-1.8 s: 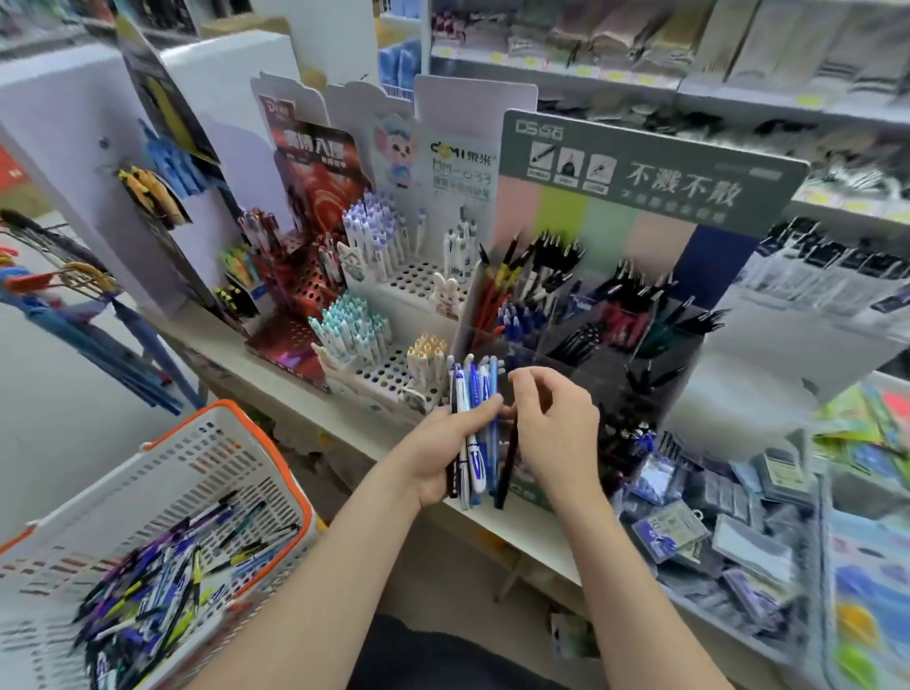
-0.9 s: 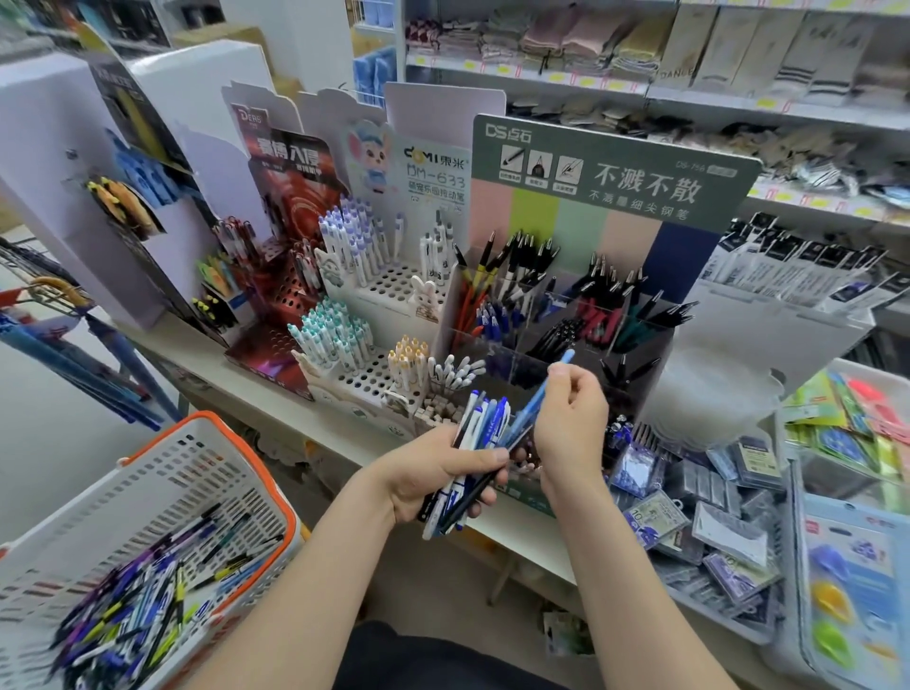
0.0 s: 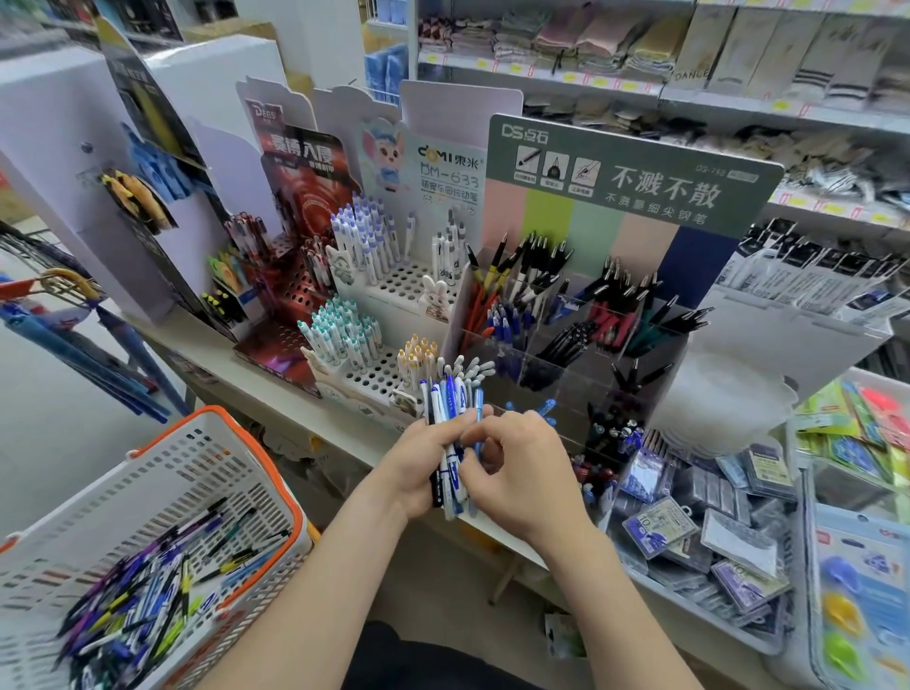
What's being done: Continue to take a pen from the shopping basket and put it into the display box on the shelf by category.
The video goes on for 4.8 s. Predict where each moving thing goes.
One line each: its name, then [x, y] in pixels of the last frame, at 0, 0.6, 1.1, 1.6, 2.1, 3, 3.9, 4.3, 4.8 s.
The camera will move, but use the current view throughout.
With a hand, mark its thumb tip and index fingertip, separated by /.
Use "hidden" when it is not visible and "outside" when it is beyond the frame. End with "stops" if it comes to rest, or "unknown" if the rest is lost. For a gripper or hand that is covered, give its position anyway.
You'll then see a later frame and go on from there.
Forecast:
bunch of blue and white pens: [448, 444] [476, 473] [463, 431] [483, 453] [484, 467] [474, 454] [463, 461] [462, 458] [469, 483]
light blue pen: [478, 420] [483, 497] [475, 448] [481, 484] [486, 488] hidden hidden hidden hidden
translucent blue pen: hidden hidden hidden [500, 413] [549, 384] [486, 466] hidden hidden hidden
white pen with blue tip: hidden hidden hidden hidden hidden hidden [541, 384] [474, 431] [457, 522]
left hand: [480, 416]/[496, 419] [516, 462]/[525, 467] [484, 396]/[506, 405] [523, 435]/[527, 442] [523, 452]/[529, 454] [513, 427]/[523, 431] [499, 409]/[512, 427] [491, 404]/[490, 415] [522, 481]/[524, 477]
right hand: [473, 454]/[464, 452] [527, 377]/[520, 381] [497, 424]/[493, 414] [518, 384]/[513, 367] [608, 347]/[598, 346] [518, 395]/[513, 377] [584, 368]/[577, 358] [454, 481]/[456, 465] [504, 439]/[499, 433]

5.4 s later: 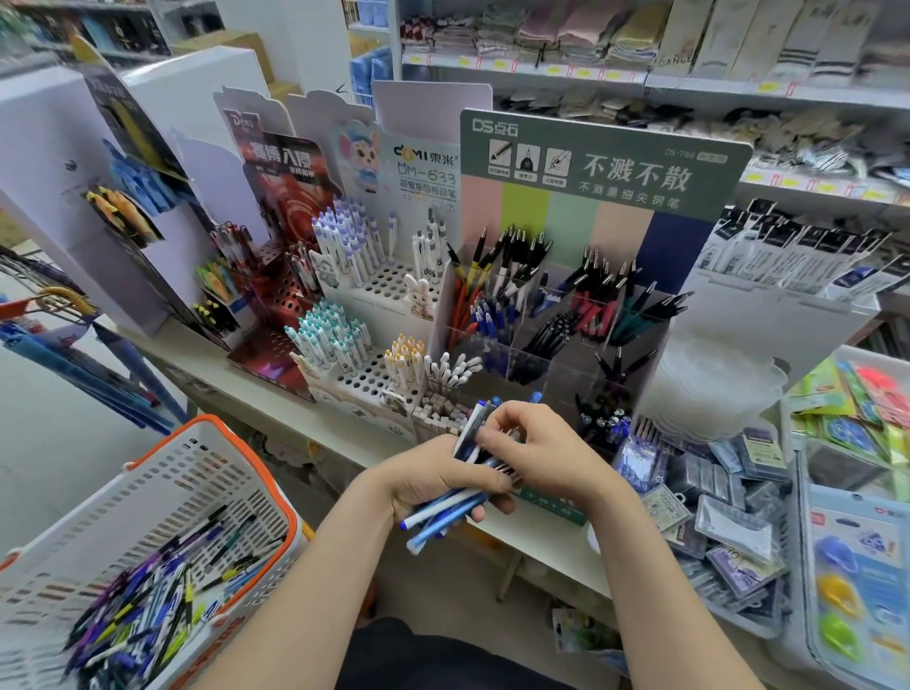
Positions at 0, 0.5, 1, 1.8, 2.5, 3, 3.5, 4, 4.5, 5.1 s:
bunch of blue and white pens: [455, 481] [458, 451] [438, 444] [464, 473] [446, 426] [465, 447] [489, 442] [459, 423] [488, 421] [447, 395]
white pen with blue clip: [486, 452] [525, 376] [447, 444] hidden hidden hidden hidden hidden hidden hidden
white pen with blue clip: hidden hidden hidden [521, 379] [451, 440] hidden hidden hidden hidden hidden
blue capped pen: hidden hidden hidden hidden hidden [481, 408] [501, 404] [494, 400] hidden hidden
left hand: [510, 484]/[515, 483] [509, 432]/[499, 438] [472, 406]/[472, 422] [514, 474]/[509, 458] [485, 398]/[472, 406] [492, 458]/[496, 451] [512, 476]/[504, 458] [486, 364]/[501, 399] [524, 385]/[525, 401] [471, 365]/[473, 383]
right hand: [479, 432]/[490, 444] [580, 360]/[576, 358] [467, 420]/[462, 430] [573, 357]/[551, 360] [467, 445]/[462, 420] [475, 410]/[474, 395] [521, 381]/[517, 390] [501, 410]/[505, 405] [522, 376]/[519, 369] [564, 329]/[564, 327]

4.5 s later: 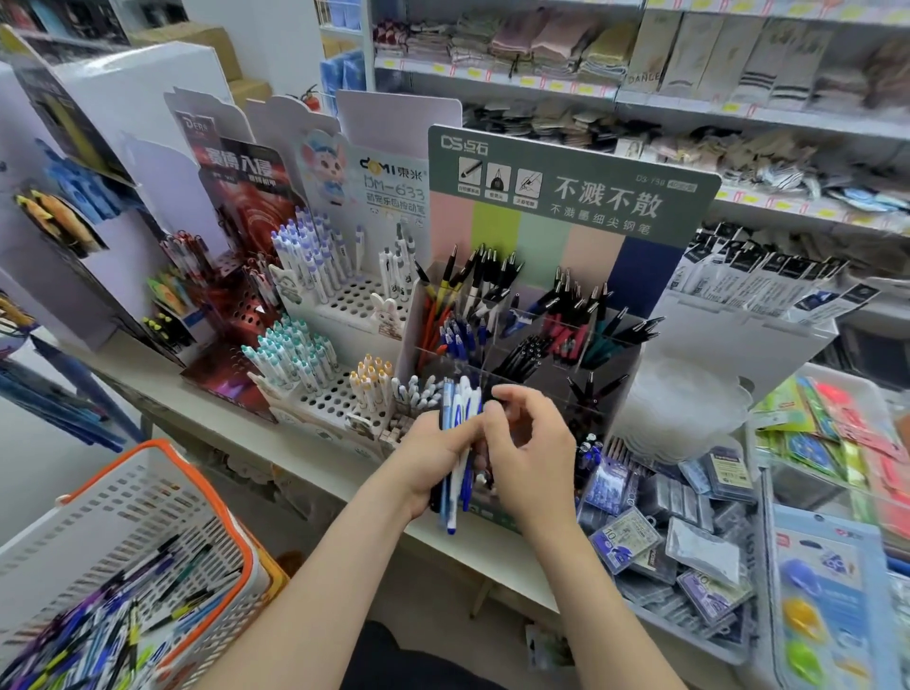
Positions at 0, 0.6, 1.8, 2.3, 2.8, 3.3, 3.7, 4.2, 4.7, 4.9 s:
bunch of blue and white pens: [456, 452] [414, 422] [383, 402] [368, 393] [371, 390] [384, 378] [381, 385] [408, 395] [414, 401] [401, 400]
white pen with blue label: hidden [490, 383] [417, 361] hidden hidden hidden hidden hidden hidden hidden
light blue gel pen: hidden hidden hidden hidden hidden hidden [382, 403] [493, 357] hidden hidden
left hand: [494, 415]/[496, 430] [440, 390]/[442, 410] [420, 386]/[419, 394] [393, 361]/[400, 371] [402, 356]/[411, 373] [413, 351]/[411, 351] [420, 360]/[423, 362] [435, 360]/[444, 378] [443, 363]/[450, 384] [436, 365]/[441, 387]
right hand: [492, 406]/[489, 399] [535, 357]/[535, 354] [431, 335]/[436, 331] [427, 353]/[431, 353] [418, 347]/[404, 352] [474, 315]/[474, 309] [406, 336]/[404, 337] [551, 325]/[548, 328] [472, 380]/[465, 380] [446, 347]/[440, 344]

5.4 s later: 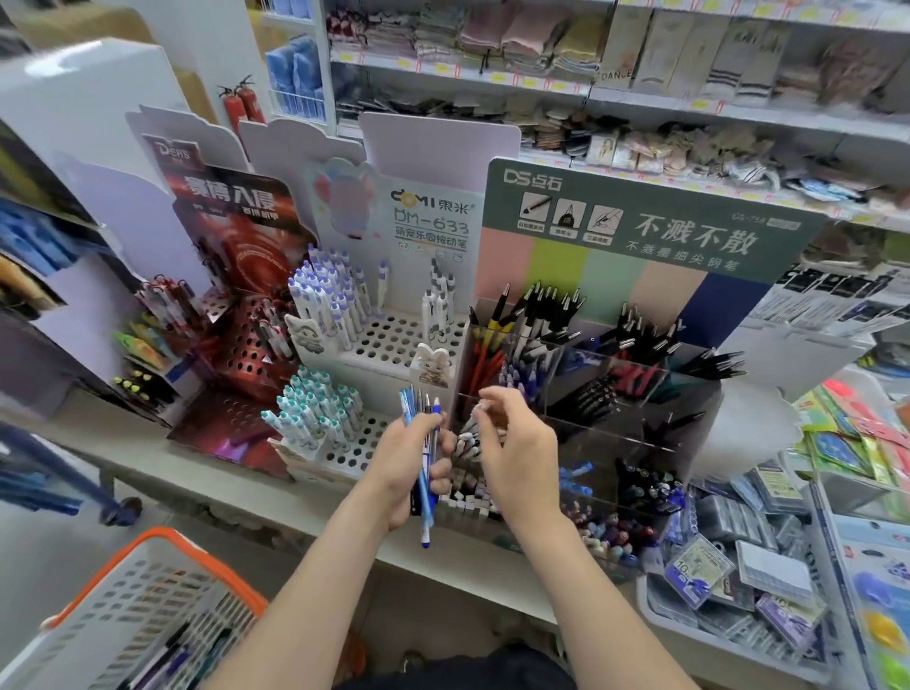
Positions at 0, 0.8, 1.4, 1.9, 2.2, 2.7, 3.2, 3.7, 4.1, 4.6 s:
bunch of blue and white pens: [424, 458] [444, 455] [453, 455] [480, 430] [495, 417] [481, 399] [440, 418] [431, 437] [441, 434] [497, 437]
dark blue pen: [425, 491] [554, 373] hidden hidden hidden hidden hidden hidden hidden hidden
pen with blue grip: hidden [456, 453] [470, 443] [569, 361] [596, 327] hidden hidden hidden hidden hidden
white pen with navy clip: hidden hidden hidden [496, 443] [519, 429] [502, 378] [546, 390] hidden hidden hidden
black pen: hidden hidden hidden hidden hidden hidden hidden [429, 413] [453, 408] [479, 409]
blue retractable pen: hidden hidden hidden [478, 434] [492, 424] [481, 399] [439, 420] [431, 446] [436, 440] [497, 447]
left hand: [444, 419]/[447, 428] [459, 402]/[474, 418] [477, 401]/[490, 434] [489, 376]/[507, 390] [494, 369]/[522, 369] [492, 354]/[519, 353] [445, 365]/[466, 375] [435, 394]/[439, 401] [453, 374]/[468, 393] [501, 353]/[516, 404]
right hand: [480, 412]/[482, 398] [591, 354]/[582, 343] [493, 391]/[486, 392] [605, 332]/[610, 321] [628, 310]/[640, 297] [498, 387]/[501, 374] [560, 377]/[590, 343] [483, 423]/[477, 408] [494, 395]/[489, 373] [657, 354]/[653, 347]

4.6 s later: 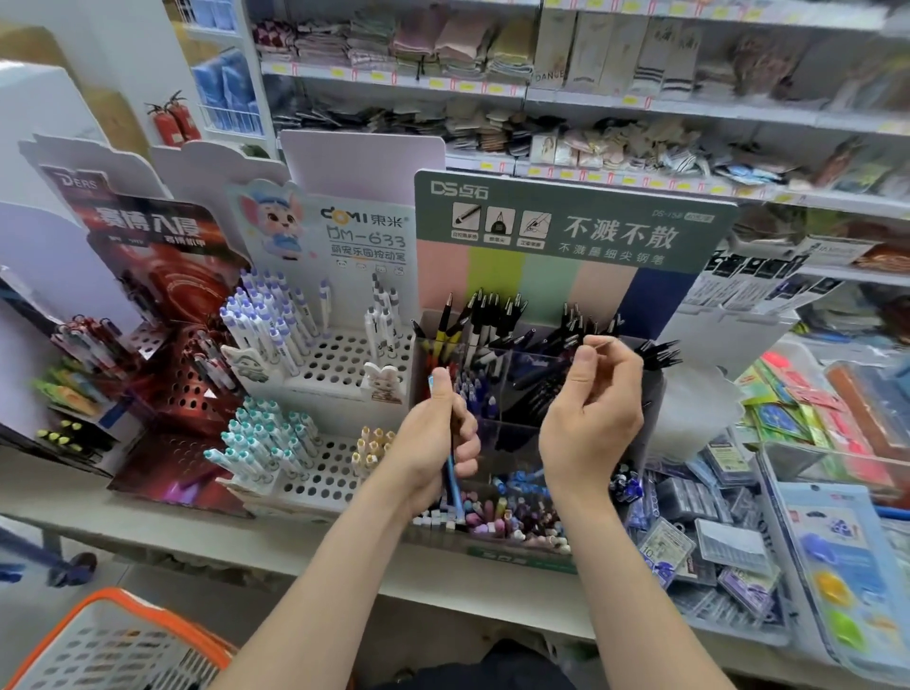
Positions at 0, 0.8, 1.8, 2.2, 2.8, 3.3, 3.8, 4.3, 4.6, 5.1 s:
black pen: [430, 424] [475, 421] hidden hidden hidden hidden hidden hidden hidden hidden
blue retractable pen: [449, 462] [443, 465] [464, 432] [532, 418] hidden hidden hidden hidden hidden hidden
left hand: [445, 367]/[465, 416] [479, 396]/[488, 430] [474, 400]/[481, 392] [459, 431]/[467, 420] [460, 467]/[484, 463] [349, 516]/[369, 510] outside outside outside outside
right hand: [594, 353]/[591, 346] [494, 377]/[487, 383] [487, 388]/[490, 371] [553, 392]/[548, 381] [513, 467]/[505, 462] [410, 567]/[391, 569] outside outside outside outside

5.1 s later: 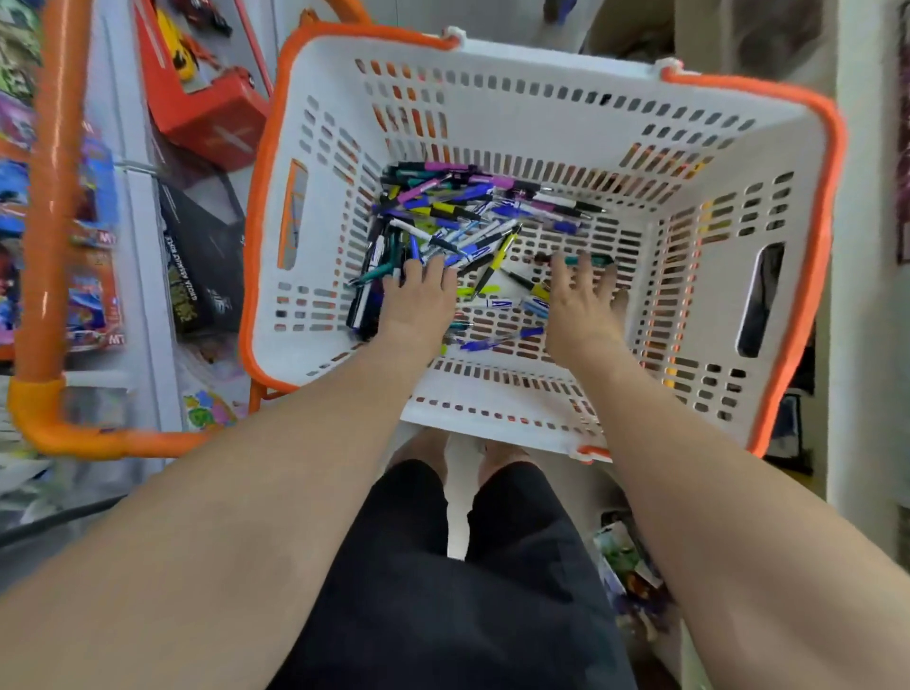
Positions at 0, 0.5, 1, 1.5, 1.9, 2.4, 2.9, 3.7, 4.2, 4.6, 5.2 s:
bunch of assorted pens: hidden hidden [463, 326] [458, 336] [473, 329] [485, 293] [512, 263] [492, 326] [507, 336] [523, 329] [562, 351]
small handful of mixed pens: [537, 296] [539, 294] [538, 316] [533, 323] [558, 319] [561, 343] [575, 391] [571, 352] [576, 343] hidden hidden
black and white pen: hidden hidden hidden hidden hidden hidden hidden [579, 389] [567, 370] [626, 314] [666, 275]
left hand: [413, 334]/[437, 271] [435, 332]/[453, 290] [496, 369]/[484, 311] [465, 346]/[473, 337] [505, 333]/[493, 330] [524, 277]/[517, 274] [566, 249]/[523, 271] [566, 292]/[481, 320] [624, 333]/[544, 274] [600, 283]/[578, 294] [699, 323]/[679, 312]
right hand: [572, 328]/[565, 249] [562, 331]/[572, 289] [549, 345]/[562, 307] [561, 354]/[550, 345] [554, 342]/[568, 349] [527, 312]/[537, 332] [517, 353]/[530, 360] [571, 303]/[566, 319] [607, 227]/[571, 278] [756, 209]/[666, 215] [821, 108]/[697, 149]

